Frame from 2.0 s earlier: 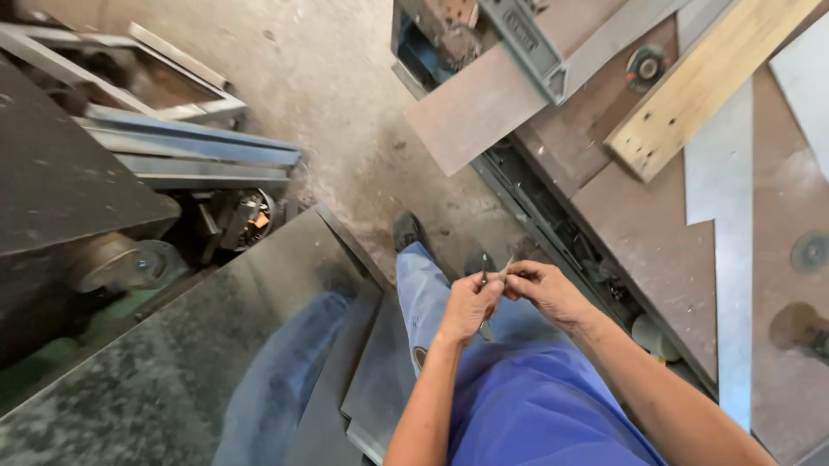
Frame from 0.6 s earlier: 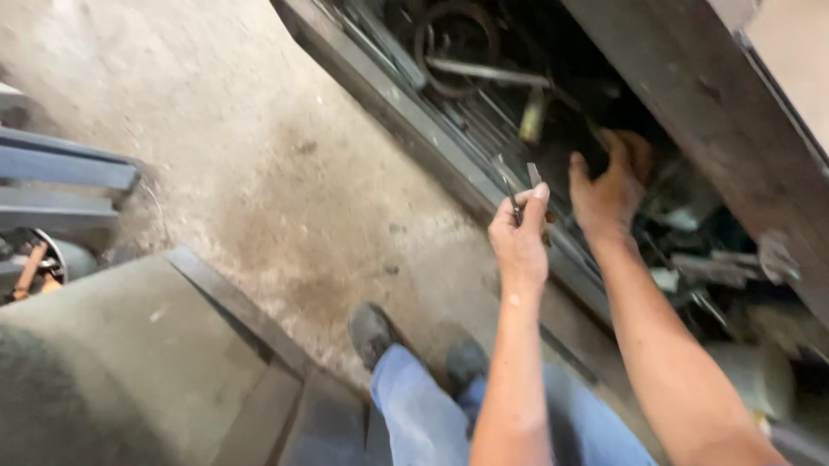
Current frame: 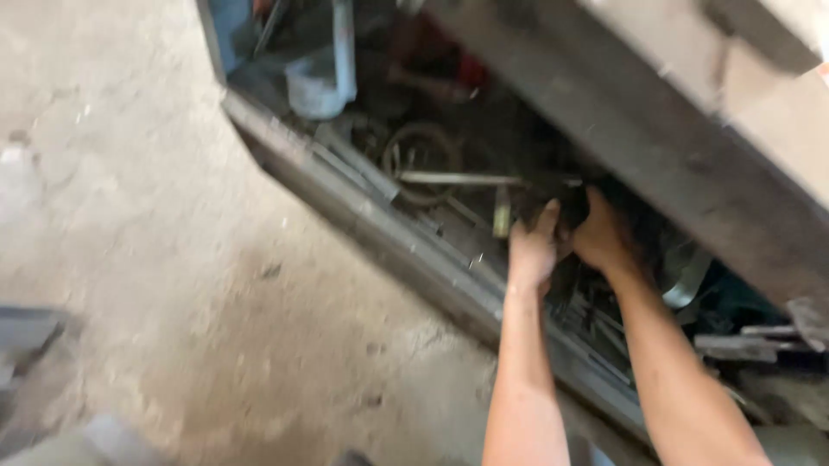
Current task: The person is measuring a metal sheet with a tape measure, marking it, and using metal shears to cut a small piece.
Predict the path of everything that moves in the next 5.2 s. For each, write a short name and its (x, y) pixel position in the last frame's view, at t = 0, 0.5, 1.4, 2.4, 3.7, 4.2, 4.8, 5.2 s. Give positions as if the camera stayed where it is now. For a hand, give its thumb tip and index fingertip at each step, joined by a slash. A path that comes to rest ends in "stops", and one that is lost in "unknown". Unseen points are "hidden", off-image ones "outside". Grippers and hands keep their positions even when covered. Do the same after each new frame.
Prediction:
small notched sheet metal piece: hidden hidden (752, 222) outside outside (825, 118) outside (792, 111)
looped metal scribing divider: hidden hidden (786, 223) outside outside stops
left hand: (557, 202)/(560, 217) (541, 177)/(548, 184) (805, 250)/(763, 252) outside outside outside/(796, 121) outside (822, 145)/(777, 120)
right hand: (561, 229)/(587, 186) (552, 315)/(586, 247) outside outside outside outside outside outside

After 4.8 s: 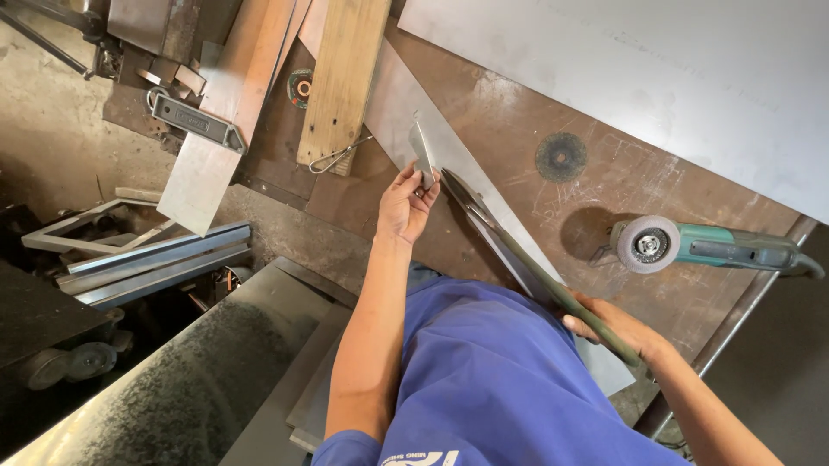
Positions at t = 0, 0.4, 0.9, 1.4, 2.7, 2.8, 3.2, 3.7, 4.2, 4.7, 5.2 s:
small notched sheet metal piece: (422, 154) (420, 147) (422, 153) (424, 153) (429, 155) (428, 156) (428, 157) (437, 158) (438, 161) (439, 163) (418, 145)
left hand: (416, 173)/(419, 160) (425, 171)/(416, 151) (427, 172)/(419, 154) (428, 172)/(419, 156) (428, 172)/(425, 169) (428, 172)/(425, 169) (427, 174)/(425, 172) (435, 177)/(432, 175) (434, 179)/(432, 177) (436, 178)/(432, 177) (419, 162)/(415, 161)

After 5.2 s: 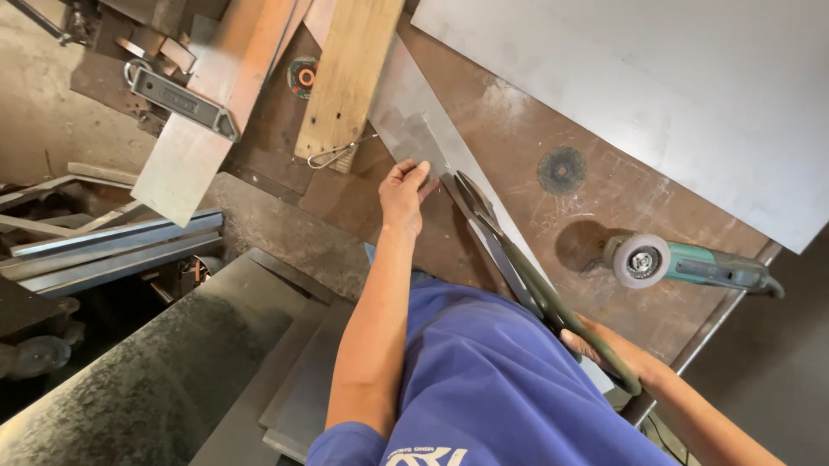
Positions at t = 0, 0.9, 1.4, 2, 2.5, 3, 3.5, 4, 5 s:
small notched sheet metal piece: (421, 146) (433, 181) (440, 183) (440, 182) (441, 180) (441, 176) (426, 163) (330, 149) (303, 121)
large green-handled metal shears: (532, 276) (530, 274) (529, 278) (528, 281) (527, 279) (527, 275) (532, 262) (528, 252) (530, 273)
left hand: (421, 164)/(416, 162) (433, 181)/(430, 163) (454, 195)/(438, 172) (453, 194)/(436, 168) (454, 193)/(436, 167) (450, 187)/(434, 162) (443, 171)/(418, 152) (352, 138)/(335, 147) (324, 128)/(295, 124)
right hand: (562, 339)/(547, 315) (553, 333)/(546, 309) (552, 336)/(546, 298) (547, 334)/(546, 297) (543, 330)/(538, 301) (551, 333)/(553, 292) (576, 329)/(589, 275) (524, 286)/(537, 252) (730, 147)/(749, 131)

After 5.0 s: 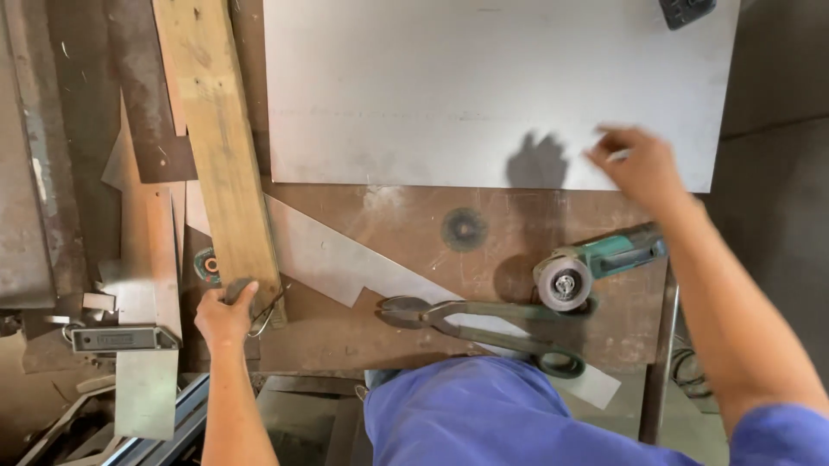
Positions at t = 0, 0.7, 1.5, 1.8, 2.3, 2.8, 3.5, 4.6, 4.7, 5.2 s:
small notched sheet metal piece: (237, 290) (355, 266) (389, 351) (394, 355) (224, 430) (389, 332) stops
black and green tape measure with yellow blade: (686, 10) (624, 26) (423, 352) (419, 372) (505, 288) (476, 298) stops
left hand: (257, 287)/(232, 295) (345, 262)/(336, 256) (377, 329)/(388, 332) (385, 335)/(391, 341) (219, 421)/(225, 416) (386, 331)/(381, 321) (386, 329)/(384, 319) stops
right hand: (588, 155)/(599, 131) (598, 52)/(630, 13) (440, 349)/(401, 311) (421, 384)/(397, 329) (525, 260)/(482, 252) (494, 301)/(456, 287) (493, 304)/(460, 290) (491, 313)/(461, 299) stops

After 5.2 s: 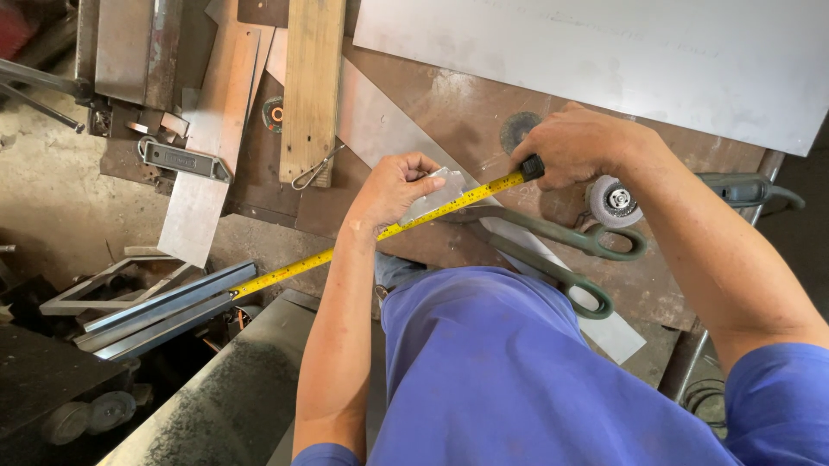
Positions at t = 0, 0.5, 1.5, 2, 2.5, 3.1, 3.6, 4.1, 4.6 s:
small notched sheet metal piece: (435, 194) (435, 196) (420, 164) (429, 195) (405, 218) (388, 242) (336, 280) (290, 287) (388, 292)
black and green tape measure with yellow blade: (534, 167) (533, 169) (531, 157) (540, 99) (545, 130) stops
left hand: (441, 183)/(441, 177) (441, 183)/(441, 179) (422, 158)/(422, 154) (423, 180)/(425, 181) (397, 207)/(400, 209) (376, 231)/(380, 232) (320, 285)/(325, 284) (285, 273)/(291, 277) (401, 292)/(399, 284)
right hand: (548, 187)/(519, 173) (547, 187)/(518, 172) (542, 176)/(506, 151) (520, 135)/(521, 100) (491, 173)/(491, 169) (491, 173)/(488, 156) (456, 177)/(457, 169) (218, 197)/(227, 182) (463, 306)/(466, 295)

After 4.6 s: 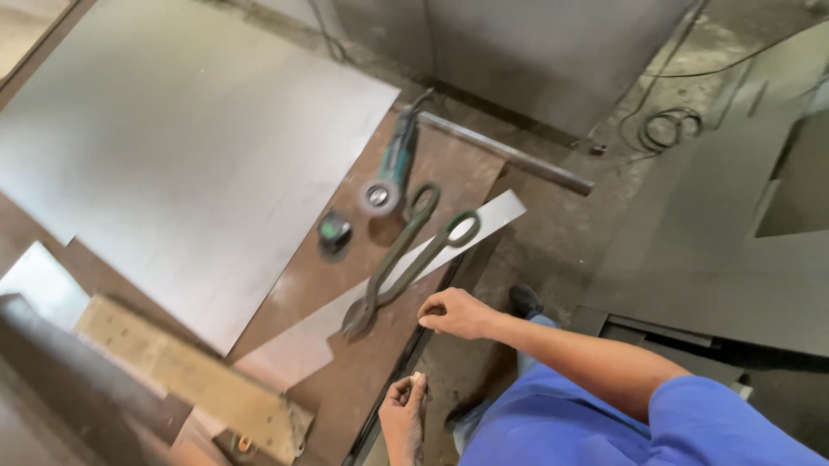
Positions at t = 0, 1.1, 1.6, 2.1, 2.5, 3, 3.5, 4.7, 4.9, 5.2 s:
small notched sheet metal piece: (420, 392) (495, 183) (558, 129) (597, 26) (458, 269) (373, 386) outside outside outside outside
bent flat metal bar with blue grip: hidden outside outside (533, 11) (456, 234) (335, 399) outside outside outside outside
left hand: (420, 379)/(419, 379) (501, 175)/(496, 183) (548, 116)/(553, 128) (580, 15)/(542, 8) (473, 262)/(459, 268) (336, 394)/(356, 379) outside outside outside outside
right hand: (425, 323)/(423, 319) outside outside (600, 9)/(592, 1) (473, 239)/(450, 242) (394, 367)/(392, 365) (272, 460)/(276, 448) outside outside/(262, 464) outside

